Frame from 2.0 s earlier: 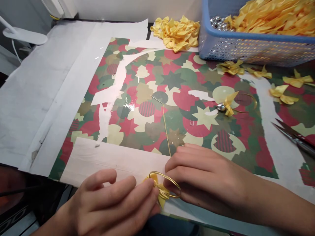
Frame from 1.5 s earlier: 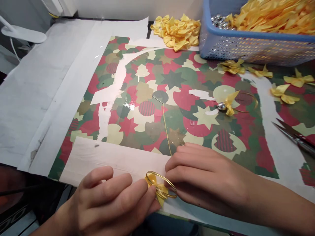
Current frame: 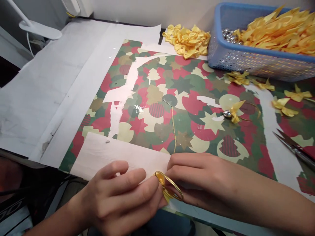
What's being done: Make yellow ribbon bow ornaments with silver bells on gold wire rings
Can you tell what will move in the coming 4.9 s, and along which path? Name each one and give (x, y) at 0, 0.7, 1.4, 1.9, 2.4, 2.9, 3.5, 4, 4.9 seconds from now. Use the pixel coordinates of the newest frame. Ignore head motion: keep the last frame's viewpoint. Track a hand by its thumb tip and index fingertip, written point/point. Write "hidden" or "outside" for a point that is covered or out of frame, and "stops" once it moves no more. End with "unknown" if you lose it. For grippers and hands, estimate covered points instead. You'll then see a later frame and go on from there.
left hand: (160, 191)/(157, 190) (161, 194)/(154, 188) (160, 191)/(156, 189) (157, 187)/(155, 186) (152, 179)/(154, 188) (152, 185)/(154, 195) (151, 186)/(154, 196) (153, 183)/(157, 192) (152, 184)/(155, 196)
right hand: (171, 183)/(168, 192) (165, 185)/(168, 191) (169, 182)/(166, 192) (171, 184)/(167, 191) (171, 185)/(167, 191) (169, 193)/(175, 198) (165, 189)/(173, 194) (170, 184)/(179, 196) (173, 183)/(172, 194)

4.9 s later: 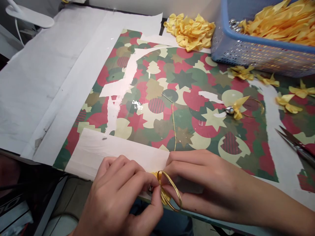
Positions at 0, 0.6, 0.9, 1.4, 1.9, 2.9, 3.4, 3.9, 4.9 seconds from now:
yellow bow ornament with silver bell and gold ring: (164, 188) (163, 188) (162, 185) (163, 187) (172, 164) (186, 142) (180, 145) (179, 147) (175, 150)
gold thread with needle: (174, 123) (173, 123) (174, 122) (174, 123) (172, 117) (167, 110) (169, 113) stops
left hand: (150, 182)/(153, 194) (148, 182)/(151, 192) (148, 180)/(150, 191) (144, 190)/(151, 184) (153, 166)/(167, 162) (172, 150)/(184, 147) (165, 145)/(165, 147) (167, 144)/(165, 148) (171, 150)/(172, 146)
right hand: (172, 181)/(170, 192) (168, 179)/(171, 192) (165, 180)/(172, 190) (161, 182)/(167, 187) (172, 162)/(182, 166) (182, 142)/(184, 141) (186, 147)/(192, 148) (189, 146)/(203, 154) (184, 147)/(188, 153)

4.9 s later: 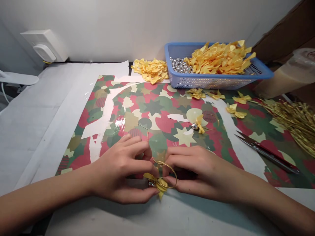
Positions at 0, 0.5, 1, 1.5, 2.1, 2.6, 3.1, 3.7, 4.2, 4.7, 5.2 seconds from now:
yellow bow ornament with silver bell and gold ring: (159, 182) (158, 181) (158, 181) (158, 181) (155, 183) (154, 179) (150, 180) (148, 180) (149, 180) (149, 181) (151, 182)
gold thread with needle: (149, 144) (149, 146) (149, 147) (150, 148) (150, 147) (150, 147) stops
left hand: (155, 184)/(156, 179) (158, 183)/(145, 183) (154, 182)/(143, 184) (155, 186)/(150, 187) (148, 181)/(153, 180) (149, 179)/(148, 181) (152, 173)/(152, 175) (147, 169)/(146, 178) (144, 170)/(147, 171) (142, 177)/(147, 179) (146, 179)/(147, 180)
right hand: (168, 177)/(172, 182) (169, 178)/(169, 184) (168, 177)/(174, 187) (166, 178)/(170, 187) (167, 178)/(169, 187) (167, 179)/(165, 186) (164, 177)/(164, 184) (166, 171)/(168, 178) (168, 167)/(168, 175) (168, 171)/(165, 179) (162, 177)/(160, 183)

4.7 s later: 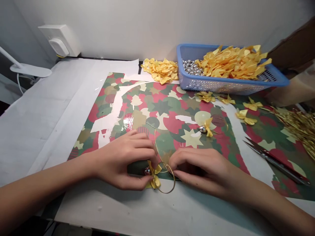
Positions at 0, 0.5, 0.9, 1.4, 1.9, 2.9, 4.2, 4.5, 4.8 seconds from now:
yellow bow ornament with silver bell and gold ring: (156, 176) (158, 178) (157, 179) (156, 180) (156, 178) (152, 175) (150, 196) (161, 185) (163, 179)
metal thread snips: (276, 161) (276, 161) (276, 161) (276, 161) (276, 161) (267, 157) (176, 162) (180, 156) (183, 152)
gold thread with needle: (157, 148) (156, 147) (157, 147) (159, 149) (161, 149) (189, 156) (174, 145) (174, 139) hidden
left hand: (150, 172)/(155, 174) (153, 174)/(154, 176) (151, 174)/(153, 175) (151, 175)/(152, 177) (151, 174)/(154, 176) (149, 152)/(149, 151) (148, 179)/(149, 184) (156, 176)/(151, 186) (160, 178)/(158, 179)
right hand: (175, 169)/(172, 176) (168, 174)/(166, 180) (164, 173)/(166, 184) (162, 177)/(168, 187) (162, 174)/(168, 184) (260, 160)/(264, 161) (162, 177)/(164, 180) (162, 165)/(166, 174) (164, 159)/(166, 168)

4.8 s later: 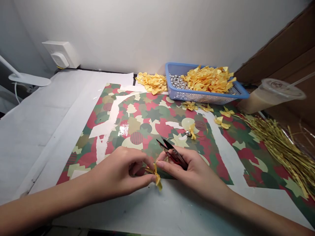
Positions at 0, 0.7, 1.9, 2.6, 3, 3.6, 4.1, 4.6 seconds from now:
yellow bow ornament with silver bell and gold ring: (156, 177) (161, 162) (169, 166) (171, 170) (173, 173) (172, 174) (167, 169) (168, 168)
metal thread snips: (173, 153) (181, 145) (186, 155) (189, 156) (192, 158) (192, 158) (188, 160) (188, 162)
left hand: (154, 176)/(152, 178) (157, 160)/(155, 170) (159, 162)/(163, 160) (164, 168)/(164, 166) (164, 169)/(165, 170) (165, 169)/(165, 168) (164, 167)/(164, 171) (163, 166)/(167, 173)
right hand: (157, 159)/(159, 167) (165, 151)/(166, 159) (173, 156)/(174, 163) (176, 170)/(180, 164) (177, 174)/(183, 165) (176, 172)/(181, 165) (174, 169)/(178, 167) (173, 170)/(178, 169)

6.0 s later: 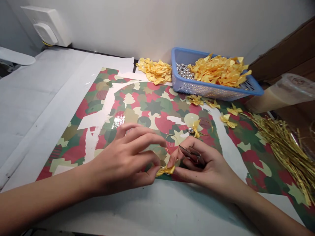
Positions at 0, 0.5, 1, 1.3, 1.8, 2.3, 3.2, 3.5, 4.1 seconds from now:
yellow bow ornament with silver bell and gold ring: (166, 169) (170, 171) (165, 165) (163, 155) (164, 161) (163, 159) stops
metal thread snips: (192, 156) (199, 143) (220, 154) (200, 128) (198, 151) (189, 163) (181, 163) stops
gold thread with needle: (168, 138) (172, 143) (175, 144) (175, 142) stops
left hand: (155, 157)/(155, 167) (158, 171)/(161, 180) (157, 165)/(157, 173) (155, 152)/(157, 162) (155, 165)/(160, 175) (154, 165)/(159, 173) (156, 164)/(159, 172) stops
right hand: (171, 165)/(179, 162) (189, 149)/(187, 148) (226, 166)/(206, 146) (195, 132)/(182, 139) (199, 154)/(178, 144) (198, 168)/(187, 158) (197, 166)/(179, 165) (201, 163)/(179, 164) (212, 164)/(183, 166)

